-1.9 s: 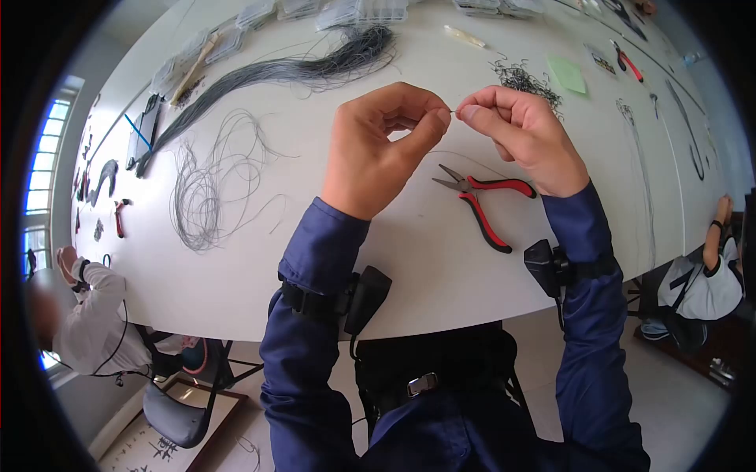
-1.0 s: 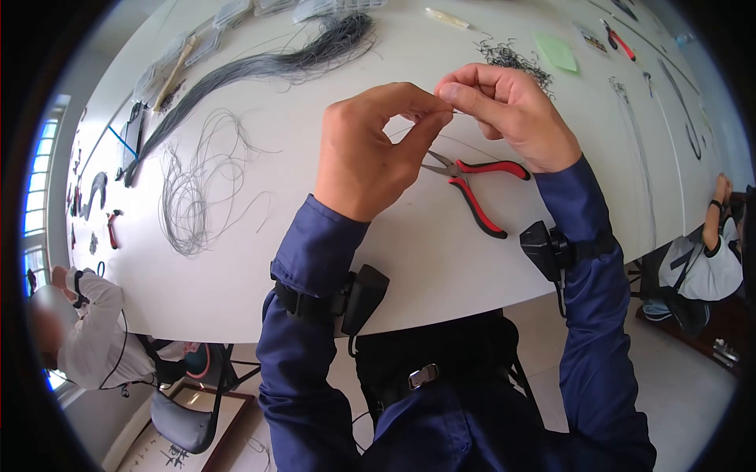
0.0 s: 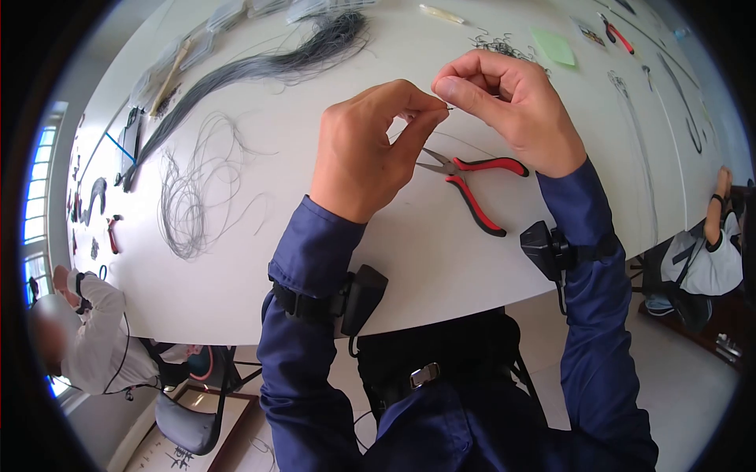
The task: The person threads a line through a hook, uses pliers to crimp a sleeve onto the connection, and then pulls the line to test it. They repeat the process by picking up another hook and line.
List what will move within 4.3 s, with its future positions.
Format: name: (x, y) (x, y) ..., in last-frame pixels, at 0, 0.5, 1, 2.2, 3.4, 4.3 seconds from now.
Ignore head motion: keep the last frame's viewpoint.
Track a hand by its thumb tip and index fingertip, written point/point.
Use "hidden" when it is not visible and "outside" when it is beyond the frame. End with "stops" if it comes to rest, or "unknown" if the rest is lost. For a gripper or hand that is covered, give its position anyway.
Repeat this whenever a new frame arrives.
small black fishing hook: (449, 109) (453, 104) (441, 87) (455, 107) (456, 111) (427, 82)
left hand: (432, 113)/(429, 107) (434, 112)/(429, 104) (420, 101)/(419, 92) (435, 114)/(430, 107) (441, 117)/(435, 112) (420, 95)/(413, 86)
right hand: (444, 87)/(440, 86) (444, 79)/(434, 93) (440, 85)/(430, 97) (446, 84)/(438, 98) (453, 88)/(442, 92) (461, 81)/(449, 88)

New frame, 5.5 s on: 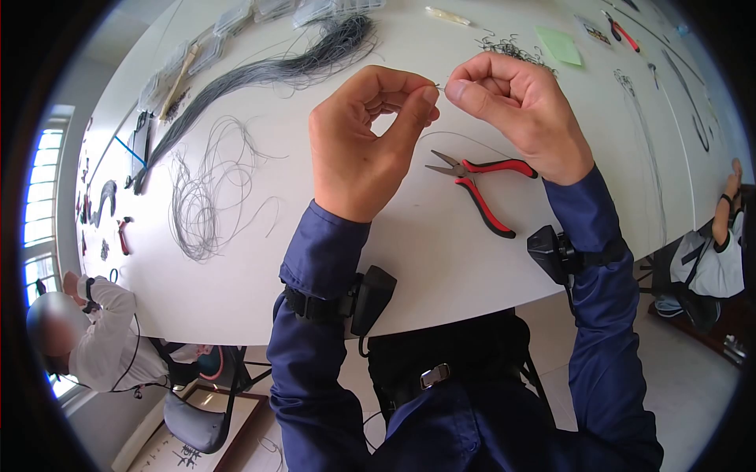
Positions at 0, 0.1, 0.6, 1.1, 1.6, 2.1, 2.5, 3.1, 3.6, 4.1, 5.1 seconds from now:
small black fishing hook: (437, 86) (438, 86) (423, 88) (454, 104) (422, 78) (437, 103) (471, 119) (444, 91) (446, 92) stops
thin gray line strand: (451, 132) (451, 132) (449, 133) (459, 136) (448, 134) (451, 135) (470, 141) (452, 138) (457, 140) stops
left hand: (431, 96)/(424, 94) (431, 96)/(424, 92) (417, 97)/(411, 93) (446, 116)/(439, 107) (415, 88)/(408, 84) (423, 108)/(420, 102) (456, 130)/(446, 120) (432, 105)/(427, 96) stops
right hand: (453, 90)/(451, 91) (454, 88)/(449, 88) (453, 91)/(456, 89) (461, 86)/(453, 91) (444, 101)/(444, 99) (449, 107)/(451, 97) (460, 97)/(450, 106) (481, 81)/(468, 94) (463, 88)/(447, 96) (460, 89)/(449, 101) (465, 84)/(453, 104)

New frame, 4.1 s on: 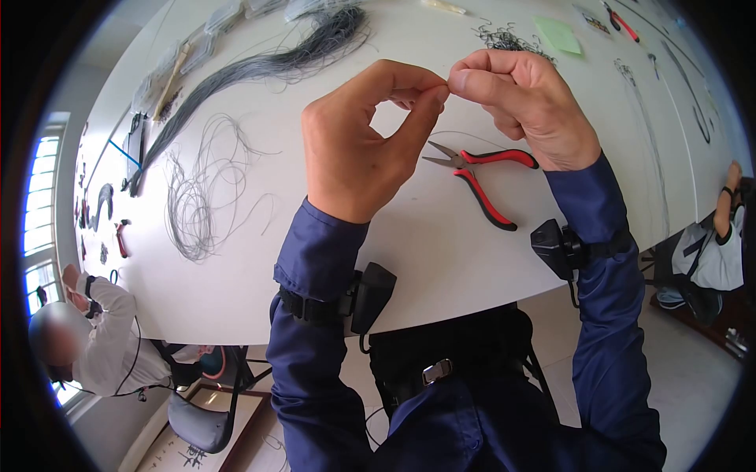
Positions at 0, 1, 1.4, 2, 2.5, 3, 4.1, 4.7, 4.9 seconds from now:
small black fishing hook: (448, 84) (444, 84) (423, 71) (457, 109) (450, 87) (425, 76) (450, 91) (444, 96) (460, 106)
left hand: (433, 99)/(430, 85) (431, 96)/(427, 86) (417, 82)/(408, 74) (439, 114)/(438, 104) (441, 98)/(434, 91) (417, 86)/(409, 80) (439, 100)/(434, 90) (426, 102)/(427, 96) (444, 110)/(442, 102)
right hand: (456, 77)/(445, 90) (461, 71)/(449, 92) (452, 80)/(445, 86) (462, 84)/(453, 86) (448, 89)/(440, 98) (442, 102)/(439, 99) (450, 88)/(441, 99) stops

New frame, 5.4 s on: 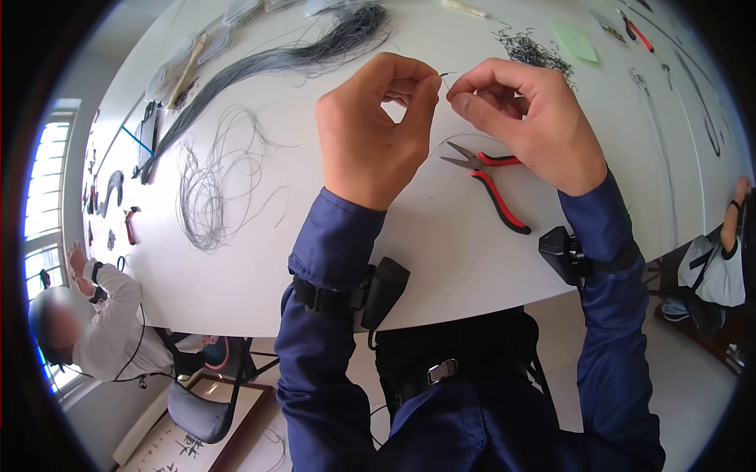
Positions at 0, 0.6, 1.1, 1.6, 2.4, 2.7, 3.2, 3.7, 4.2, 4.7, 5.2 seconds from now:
small black fishing hook: (443, 74) (470, 92) (460, 98) (455, 79) (470, 91) (451, 75) (472, 100) (472, 89) (451, 82) (482, 110) (476, 98)
thin gray line strand: (465, 133) (475, 135) (471, 136) (467, 136) (476, 138) (467, 138) (478, 142) (475, 141) (471, 140) (483, 142) (488, 142)
left hand: (434, 84)/(429, 80) (457, 100)/(453, 95) (447, 103)/(444, 98) (445, 90)/(437, 84) (458, 101)/(453, 94) (440, 84)/(432, 78) (456, 106)/(453, 101) (458, 97)/(450, 93) (440, 89)/(431, 87) (465, 114)/(461, 106) (464, 104)/(458, 99)
right hand: (459, 105)/(462, 100) (471, 94)/(466, 98) (469, 91)/(470, 91) (467, 96)/(465, 100) (475, 86)/(468, 99) (462, 93)/(458, 97) (467, 80)/(464, 76) (469, 92)/(463, 99) (459, 103)/(458, 101) (483, 90)/(470, 97) (472, 83)/(474, 107)

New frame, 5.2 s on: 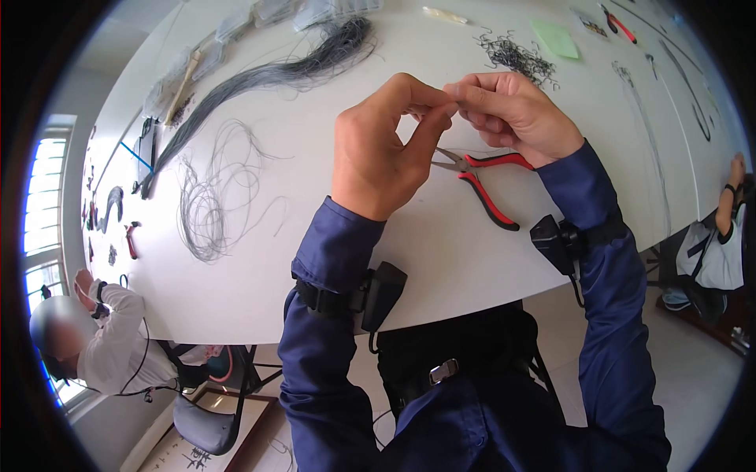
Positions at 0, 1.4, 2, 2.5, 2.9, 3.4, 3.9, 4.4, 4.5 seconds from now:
red and black pliers: (470, 168) (470, 168) (470, 168) (470, 168) (470, 168) (470, 168) (500, 165) (477, 127) (472, 126)
small black fishing hook: (457, 104) (278, 69) (314, 73) (314, 70) (292, 68) (326, 62) (374, 66) (398, 76) (401, 76)
thin gray line strand: (470, 144) (370, 162) (442, 103) (430, 108) (379, 153) (366, 193) (387, 205) (394, 213) (395, 213)
left hand: (446, 110)/(440, 105) (272, 73)/(282, 73) (301, 77)/(313, 78) (303, 75)/(312, 78) (279, 77)/(296, 74) (313, 69)/(324, 67) (367, 75)/(369, 71) (387, 83)/(389, 81) (389, 83)/(391, 82)
right hand: (452, 89)/(456, 112) (487, 266)/(455, 232) (586, 162)/(555, 137) (540, 162)/(525, 156) (495, 243)/(470, 231) (487, 228)/(505, 157) (505, 188)/(512, 151) (468, 144)/(469, 127) (461, 144)/(463, 128)

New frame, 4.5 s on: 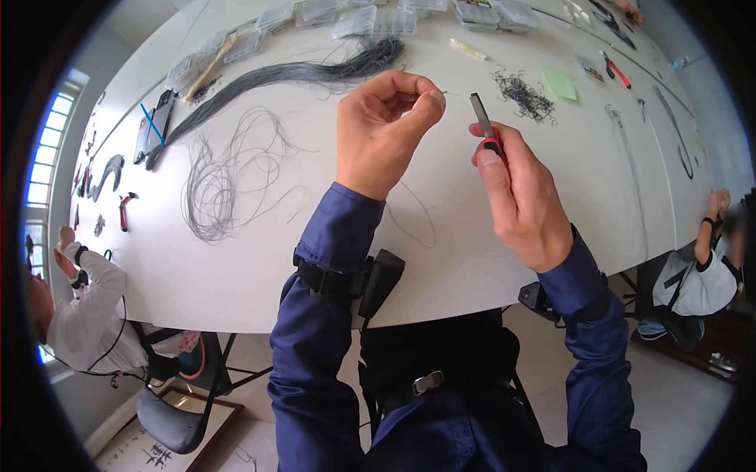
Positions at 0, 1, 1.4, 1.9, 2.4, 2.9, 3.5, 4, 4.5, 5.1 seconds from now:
red and black pliers: (493, 143) (490, 139) (476, 142) (481, 140) (552, 119) (654, 147) (689, 191) (658, 195) (537, 113) (525, 104)
small black fishing hook: (444, 93) (444, 94) (446, 95) (445, 96) (431, 90) (426, 90) (422, 91) (439, 86) (486, 112) (483, 111)
thin gray line strand: (421, 206) (423, 207) (427, 208) (431, 207) (474, 81) (535, 85) (569, 102) (521, 153) (605, 160) (585, 145)
left hand: (435, 97)/(434, 96) (433, 98)/(435, 97) (438, 97)/(437, 96) (434, 96)/(437, 98) (419, 88)/(430, 100) (409, 89)/(421, 101) (407, 88)/(418, 101) (423, 88)/(433, 97) (477, 116)/(473, 111) (474, 114)/(472, 113)
right hand: (486, 154)/(484, 143) (483, 150)/(483, 150) (471, 154)/(477, 156) (477, 147)/(482, 159) (549, 120)/(538, 129) (653, 141)/(638, 144) (689, 182)/(679, 182) (651, 196)/(642, 193) (512, 125)/(503, 126) (504, 112)/(492, 126)

